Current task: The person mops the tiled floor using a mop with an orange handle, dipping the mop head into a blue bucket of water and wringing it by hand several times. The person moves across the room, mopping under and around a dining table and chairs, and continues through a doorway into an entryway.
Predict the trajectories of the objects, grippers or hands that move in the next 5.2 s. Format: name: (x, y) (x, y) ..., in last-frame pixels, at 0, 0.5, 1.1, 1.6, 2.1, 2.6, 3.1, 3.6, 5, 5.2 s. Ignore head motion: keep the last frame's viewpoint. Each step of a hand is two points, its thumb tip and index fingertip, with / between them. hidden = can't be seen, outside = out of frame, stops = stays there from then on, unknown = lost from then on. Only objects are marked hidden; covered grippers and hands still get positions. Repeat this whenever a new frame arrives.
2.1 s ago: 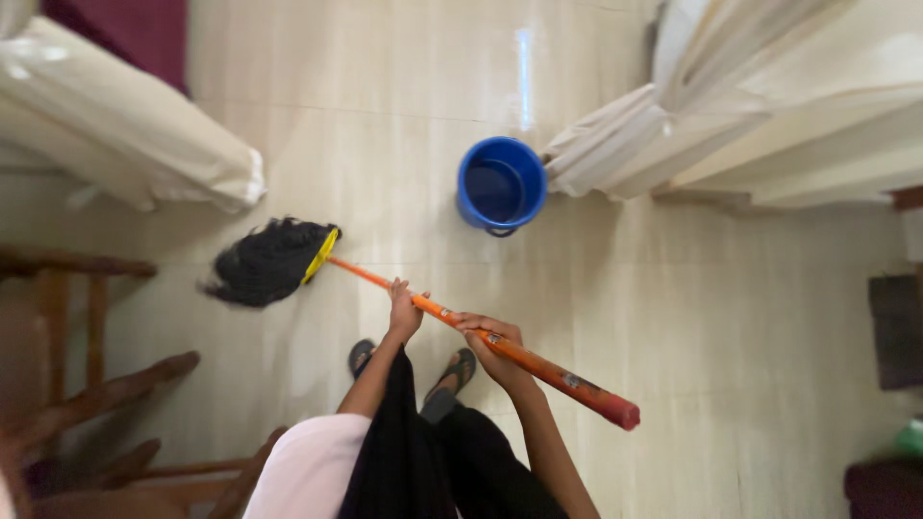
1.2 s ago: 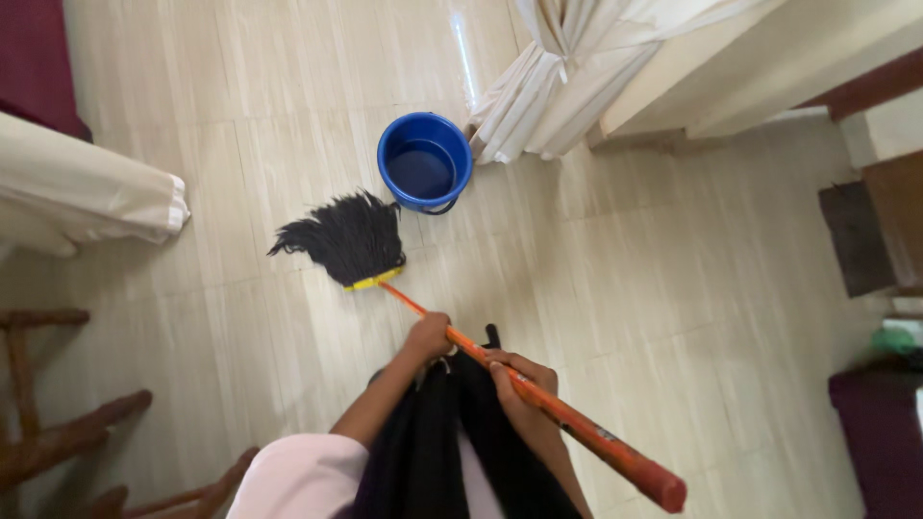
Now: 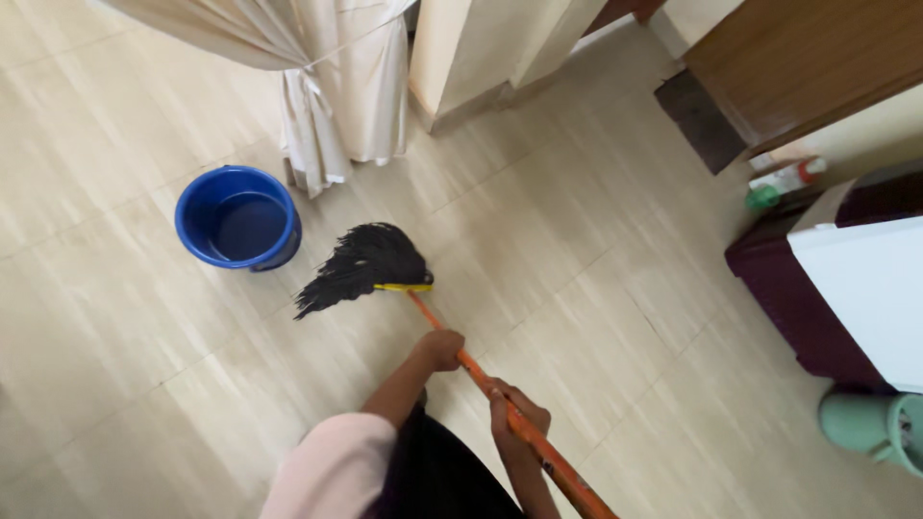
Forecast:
string mop with orange handle: (430, 317) (438, 293) (427, 235) (427, 212) (481, 259) (488, 201) (518, 144) (496, 207) (465, 270) (458, 256)
left hand: (462, 357)/(459, 350) (467, 350)/(461, 338) (467, 296)/(465, 282) (464, 254)/(453, 246) (518, 326)/(512, 298) (514, 254)/(499, 223) (513, 201)/(498, 201) (538, 206)/(540, 209) (581, 354)/(580, 337) (513, 313)/(518, 306)
right hand: (497, 393)/(494, 382) (511, 359)/(502, 348) (526, 309)/(515, 301) (514, 291)/(505, 284) (557, 347)/(550, 341) (543, 275)/(527, 266) (557, 183)/(552, 176) (614, 212)/(606, 206) (508, 300)/(506, 301) (525, 295)/(522, 282)

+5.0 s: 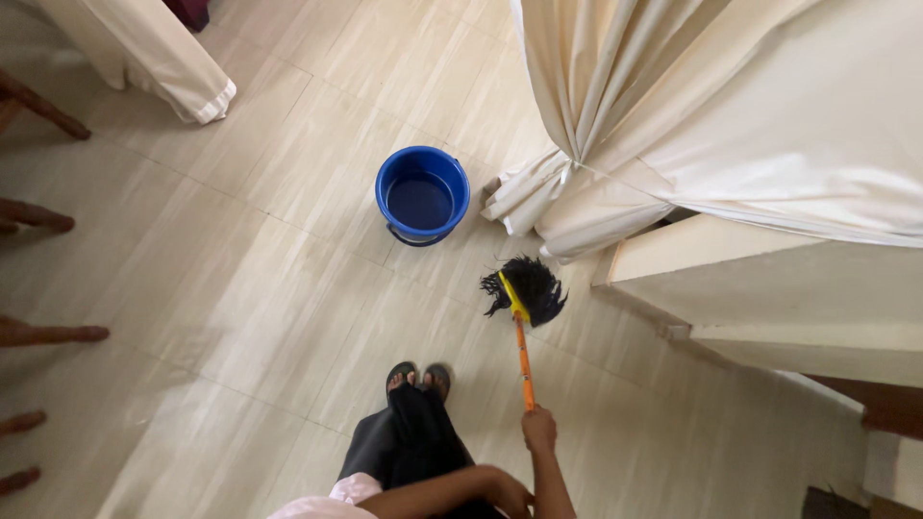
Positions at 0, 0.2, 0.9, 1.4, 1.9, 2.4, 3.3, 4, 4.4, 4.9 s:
string mop with orange handle: (522, 349) (528, 334) (509, 213) (483, 201) (470, 237) (442, 239) (432, 231) (433, 241) (447, 235) (455, 224)
left hand: (537, 517)/(551, 503) (521, 422)/(531, 421) (546, 273)/(537, 270) (520, 247)/(506, 239) (516, 298)/(505, 287) (468, 297)/(464, 284) (464, 304)/(446, 282) (455, 308)/(450, 289) (451, 283)/(451, 262) (456, 256)/(460, 238)
right hand: (529, 407)/(527, 406) (545, 419)/(554, 407) (596, 395)/(598, 376) (563, 336)/(569, 323) (470, 251)/(476, 236) (444, 260)/(445, 246) (435, 265)/(437, 255) (450, 275)/(445, 277) (471, 280)/(475, 279) (485, 262)/(490, 255)

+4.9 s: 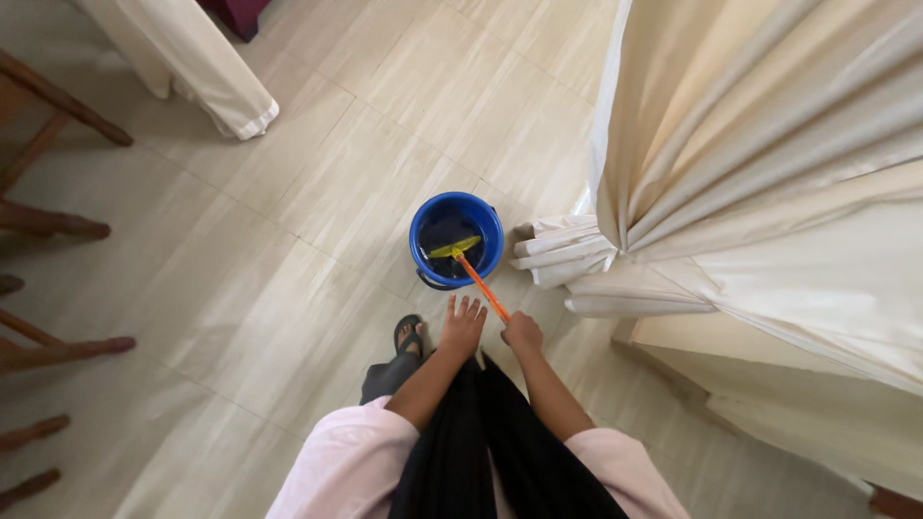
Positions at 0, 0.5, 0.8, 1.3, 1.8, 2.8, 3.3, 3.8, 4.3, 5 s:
string mop with orange handle: (480, 284) (484, 268) (479, 266) (461, 261) (460, 262) (448, 241) (451, 250) (447, 243) (437, 246) (438, 250)
blue plastic bucket: (456, 239) (456, 239) (456, 239) (424, 219) (407, 217) (402, 206) (391, 200) stops
left hand: (476, 324)/(483, 304) (483, 309)/(491, 289) (460, 302)/(466, 283) (429, 295)/(432, 275) (407, 287)/(409, 265) (458, 288)/(449, 268) (494, 281)/(480, 278) (517, 285)/(518, 287) (546, 327)/(542, 322) (477, 298)/(480, 299)
right hand: (506, 332)/(512, 324) (507, 314)/(516, 308) (499, 311)/(510, 300) (481, 303)/(491, 289) (498, 296)/(499, 291) (503, 283)/(497, 276) (509, 293)/(504, 286) (465, 241)/(461, 235) (451, 269)/(452, 249) (462, 277)/(469, 276)

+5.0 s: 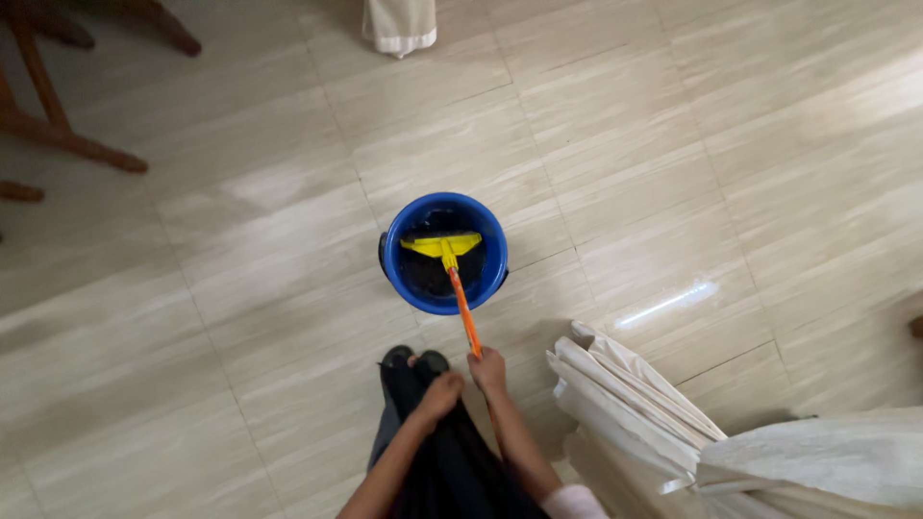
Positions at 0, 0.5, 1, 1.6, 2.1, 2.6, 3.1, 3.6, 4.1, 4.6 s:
string mop with orange handle: (463, 306) (468, 300) (464, 315) (481, 332) (483, 332) (481, 342) (483, 352) (505, 381) (491, 377) (490, 341)
left hand: (466, 380)/(468, 381) (490, 339)/(488, 325) (486, 372)/(483, 351) (403, 271)/(448, 276) (426, 276)/(476, 268) (440, 281)/(477, 255) (460, 296)/(471, 263) (489, 323)/(543, 324) (460, 330)/(509, 320) (509, 332)/(472, 309)
right hand: (466, 348)/(473, 350) (505, 395)/(501, 408) (457, 287)/(452, 301) (486, 323)/(479, 335) (495, 355)/(479, 359) (510, 360)/(485, 359) (513, 280)/(481, 253) (520, 288)/(469, 260) (532, 279)/(477, 259) (467, 249)/(463, 244)

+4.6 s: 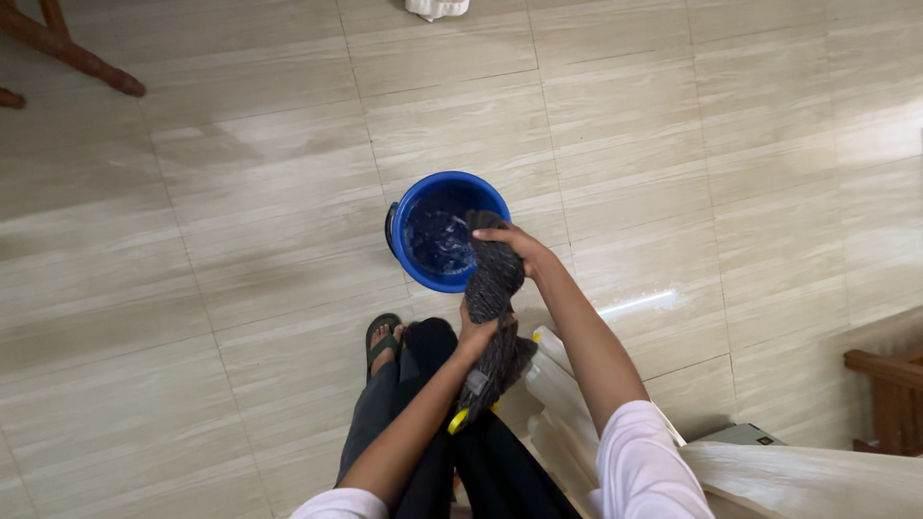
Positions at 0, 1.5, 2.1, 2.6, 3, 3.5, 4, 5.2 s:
string mop with orange handle: (490, 324) (485, 316) (496, 323) (479, 311) (484, 301) (478, 304) (485, 333) (480, 283)
left hand: (510, 317)/(473, 291) (492, 305)/(503, 320) (493, 330)/(507, 348) (501, 305)/(468, 276) (507, 294)/(467, 264) (487, 292)/(491, 303) (488, 330)/(496, 344) (500, 291)/(461, 251)
right hand: (479, 231)/(473, 225) (475, 226)/(482, 221) (558, 237)/(513, 198) (461, 249)/(468, 226) (476, 225)/(479, 208) (508, 227)/(497, 198) (538, 247)/(494, 214) (481, 211)/(483, 205)

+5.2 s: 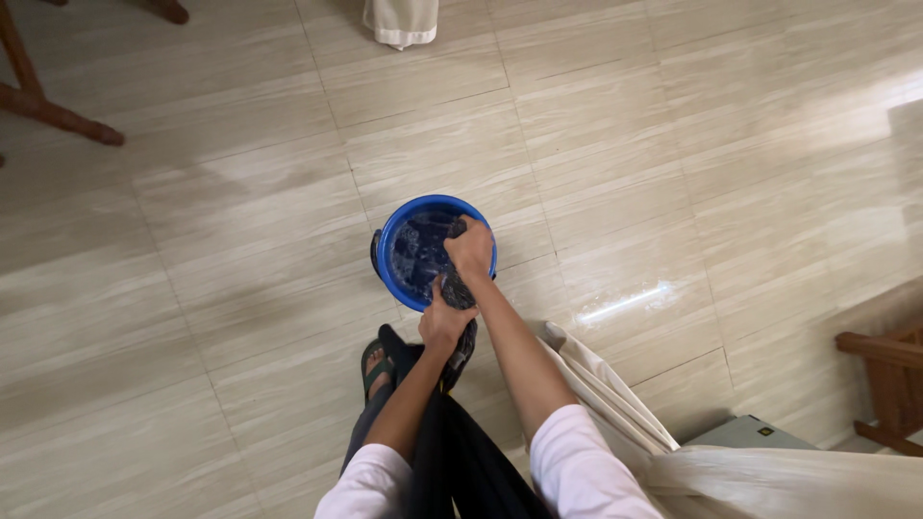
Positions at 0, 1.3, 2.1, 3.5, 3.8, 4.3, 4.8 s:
string mop with orange handle: (459, 306) (463, 290) (458, 291) (442, 342) (452, 344) (453, 353) (459, 377)
left hand: (479, 312)/(438, 274) (445, 239)/(468, 247) (430, 290)/(411, 267) (441, 351)/(459, 318) (448, 340)/(451, 330) (438, 337)/(446, 329) (436, 361)/(447, 347)
right hand: (453, 234)/(456, 227) (494, 316)/(470, 314) (479, 294)/(481, 304) (445, 360)/(454, 349) (438, 394)/(440, 391) (472, 385)/(471, 363) (475, 366)/(459, 362)

